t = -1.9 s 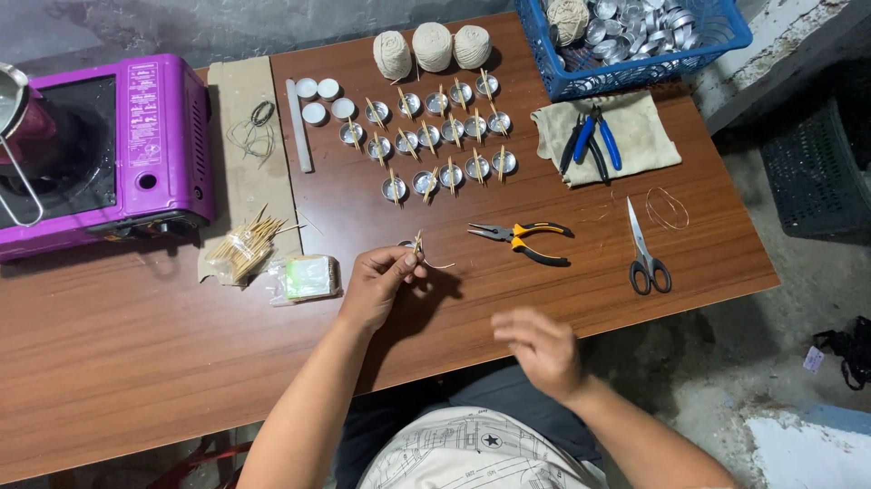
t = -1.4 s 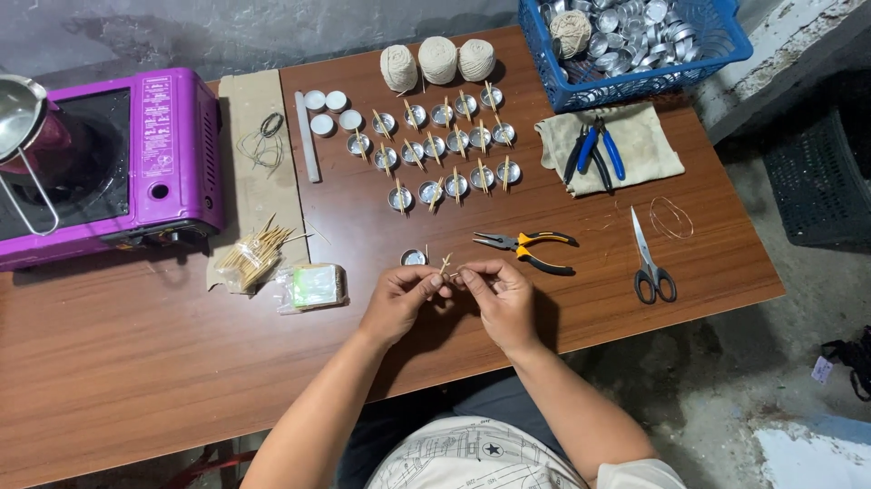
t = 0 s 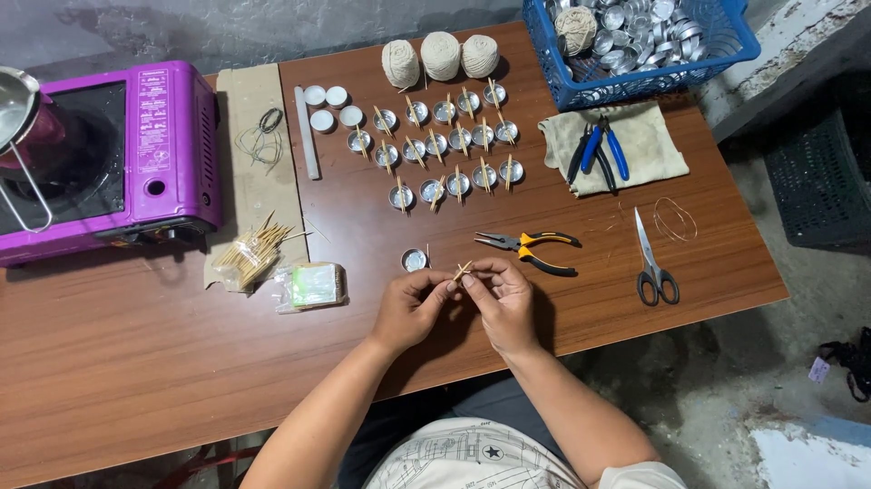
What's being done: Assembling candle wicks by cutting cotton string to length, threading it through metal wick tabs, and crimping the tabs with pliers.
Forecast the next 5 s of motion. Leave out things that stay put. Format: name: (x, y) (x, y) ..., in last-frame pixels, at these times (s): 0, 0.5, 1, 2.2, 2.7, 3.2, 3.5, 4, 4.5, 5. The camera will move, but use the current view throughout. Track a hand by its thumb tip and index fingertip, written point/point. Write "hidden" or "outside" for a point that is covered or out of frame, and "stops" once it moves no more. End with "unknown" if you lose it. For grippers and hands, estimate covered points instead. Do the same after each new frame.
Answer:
small wooden toothpick wick holder: (463, 270) (464, 270) (462, 264) (471, 271) (473, 280) (467, 287) (465, 288) stops
left hand: (456, 284)/(460, 280) (455, 283)/(461, 271) (443, 284)/(456, 271) (448, 283)/(463, 277) (458, 290)/(462, 275) (463, 299)/(464, 295) (460, 299)/(461, 297) (467, 307)/(466, 301) (459, 299)/(456, 294) (459, 297)/(457, 296)
right hand: (464, 276)/(473, 266) (461, 278)/(475, 264) (461, 283)/(474, 260) (461, 276)/(454, 275) (466, 281)/(464, 281) (465, 288)/(465, 293) (464, 290)/(463, 295) (466, 289)/(468, 298) (462, 296)/(463, 301) (462, 299)/(463, 302)

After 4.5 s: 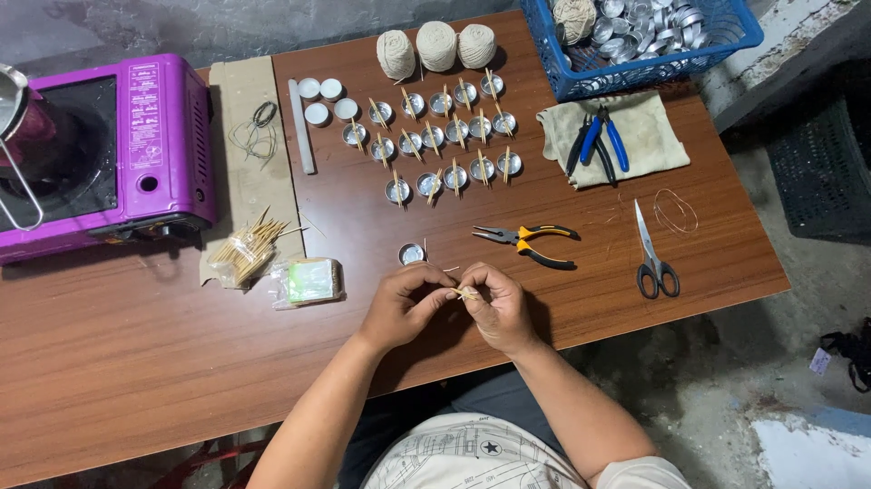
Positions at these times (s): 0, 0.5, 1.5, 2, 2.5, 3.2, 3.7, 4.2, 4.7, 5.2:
small wooden toothpick wick holder: (464, 292) (463, 287) (432, 262) (434, 264) (433, 258) (435, 259) (447, 273) (455, 289) (443, 297) (438, 285)
yellow and black needle-nose pliers: (520, 239) (520, 239) (524, 238) (487, 299) (474, 300) (473, 300) (481, 309) (493, 313) (485, 319) (484, 313)
left hand: (456, 292)/(453, 288) (456, 291)/(454, 290) (431, 267)/(432, 266) (431, 269)/(433, 269) (431, 263)/(430, 260) (433, 266)/(430, 264) (441, 273)/(441, 274) (447, 290)/(443, 288) (434, 282)/(432, 268) (436, 281)/(424, 262)
right hand: (460, 290)/(461, 294) (460, 292)/(461, 295) (534, 257)/(546, 247) (519, 301)/(513, 316) (503, 310)/(499, 329) (497, 309)/(488, 327) (498, 319)/(484, 300) (506, 317)/(482, 304) (483, 329)/(474, 308) (477, 323)/(476, 297)

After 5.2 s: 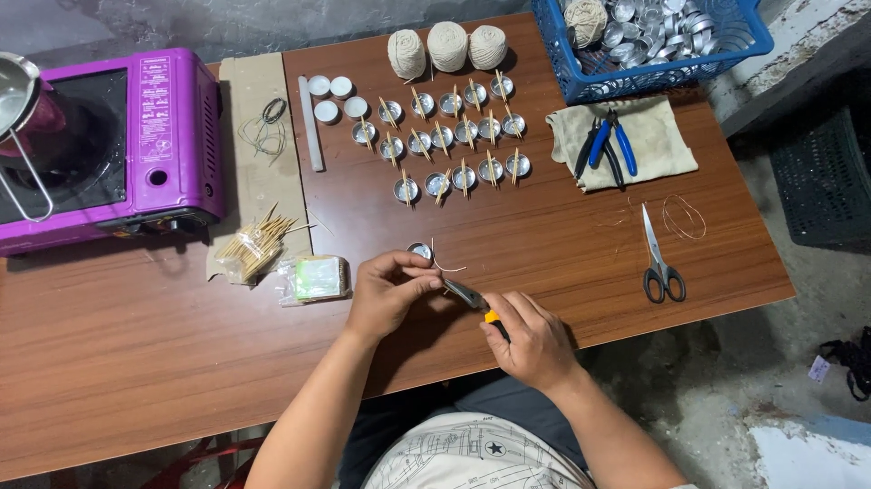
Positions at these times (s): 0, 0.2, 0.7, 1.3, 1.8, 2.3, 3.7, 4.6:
small wooden toothpick wick holder: (444, 285) (447, 278) (458, 266) (448, 274) (454, 285) (449, 286) (448, 278) (436, 290)
left hand: (442, 282)/(430, 262) (448, 281)/(452, 290) (449, 278)/(441, 261) (467, 294)/(461, 286) (436, 274)/(442, 274) (436, 270)/(432, 253) (447, 281)/(451, 275) (433, 267)/(433, 259)
right hand: (482, 324)/(482, 298) (486, 319)/(485, 293) (489, 308)/(493, 282) (483, 316)/(482, 290) (496, 316)/(477, 299) (485, 320)/(476, 299) (488, 315)/(476, 296) (473, 327)/(469, 304)

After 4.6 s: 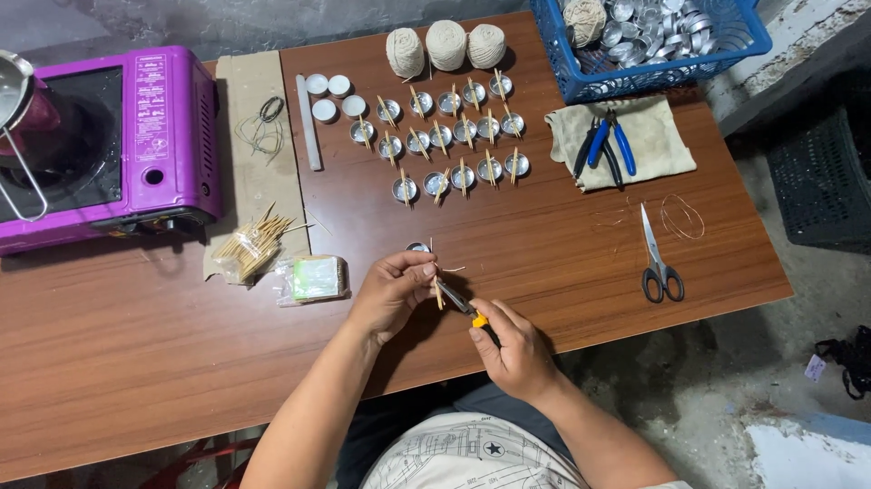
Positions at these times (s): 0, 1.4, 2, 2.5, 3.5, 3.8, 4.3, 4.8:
small wooden toothpick wick holder: (437, 291) (448, 270) (450, 271) (449, 286) (436, 257) (433, 257) (441, 257) (453, 262)
yellow and black needle-nose pliers: (478, 319) (485, 307) (481, 309) (480, 316) (539, 252) stops
left hand: (434, 267)/(434, 259) (466, 289)/(462, 289) (465, 285)/(462, 279) (433, 275)/(440, 275) (445, 270)/(446, 266) (443, 266)/(446, 263) (447, 273)/(448, 266) (458, 279)/(456, 271)
right hand: (474, 328)/(469, 305) (483, 313)/(477, 290) (487, 315)/(467, 299) (488, 323)/(463, 312) (535, 269)/(540, 238) (535, 269)/(538, 236) (528, 274)/(535, 237) (464, 281)/(457, 264)

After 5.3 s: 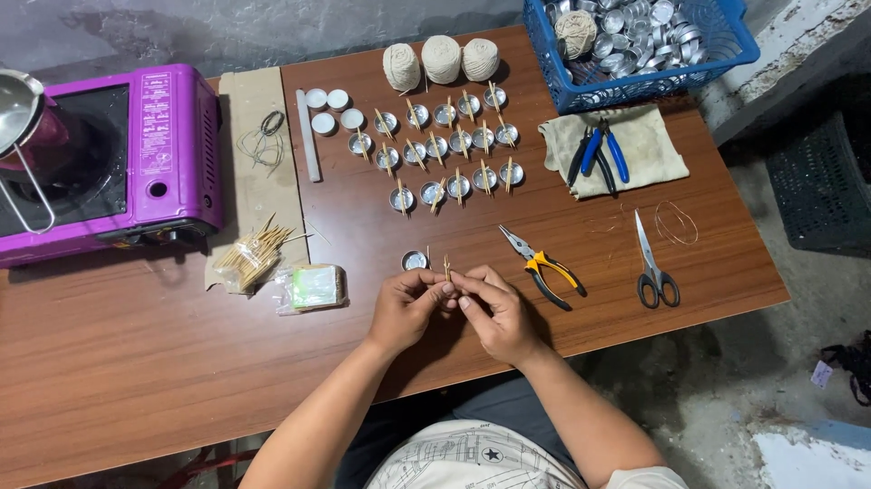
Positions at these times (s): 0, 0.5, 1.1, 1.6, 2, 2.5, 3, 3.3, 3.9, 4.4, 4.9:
small wooden toothpick wick holder: (448, 270) (443, 271) (399, 239) (414, 257) (408, 259) (412, 260) (414, 259) (397, 243) (361, 174) stops
small aluminium tealight cup: (415, 262) (415, 262) (415, 262) (415, 262) (415, 262) (415, 262) (419, 263) (402, 247) (365, 180) stops
short piece of cotton string: (429, 258) (429, 258) (429, 258) (429, 258) (429, 258) (429, 258) (429, 258) (429, 258) (429, 258) (429, 258) (447, 278)
left hand: (453, 285)/(452, 281) (456, 288)/(447, 284) (402, 251)/(397, 250) (407, 271)/(405, 268) (408, 275)/(404, 276) (410, 272)/(402, 275) (427, 275)/(409, 253) (412, 259)/(394, 241) (377, 187)/(354, 176) (364, 190)/(344, 172) (431, 269)/(431, 266)
right hand: (462, 298)/(448, 276) (461, 308)/(447, 278) (456, 305)/(448, 288) (453, 306)/(442, 291) (453, 307)/(442, 294) (453, 307)/(442, 293) (454, 309)/(442, 294) (454, 312)/(443, 298) (455, 313)/(443, 296) (455, 312)/(443, 297) (469, 301)/(461, 293)

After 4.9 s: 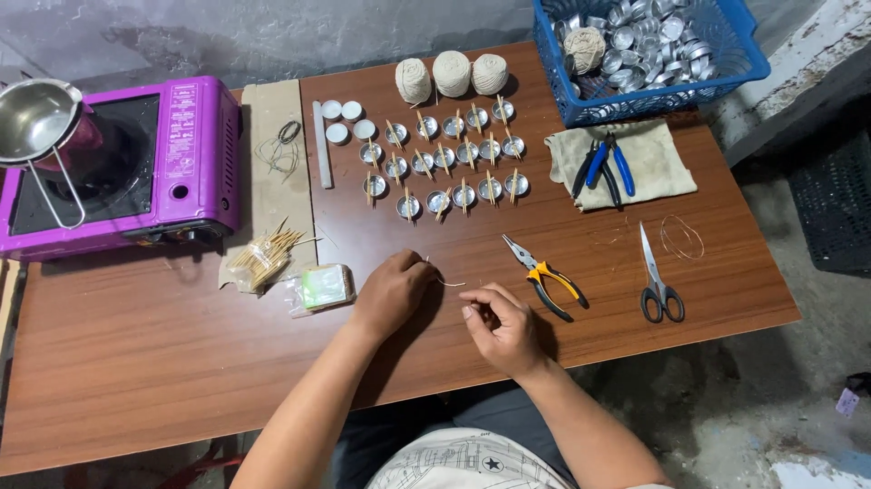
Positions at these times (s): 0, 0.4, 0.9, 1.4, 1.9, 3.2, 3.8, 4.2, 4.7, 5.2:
black-handled scissors: (655, 280) (655, 280) (655, 280) (655, 280) (655, 280) (722, 279) (658, 293) (682, 284) (603, 305) (472, 335)
right hand: (466, 307)/(459, 299) (462, 298)/(456, 285) (467, 287)/(468, 286) (477, 278)/(475, 276) (530, 293)/(534, 284) (691, 293)/(711, 267) (668, 323)/(652, 287) (678, 319)/(676, 280) (590, 341)/(580, 310) (474, 353)/(462, 351)

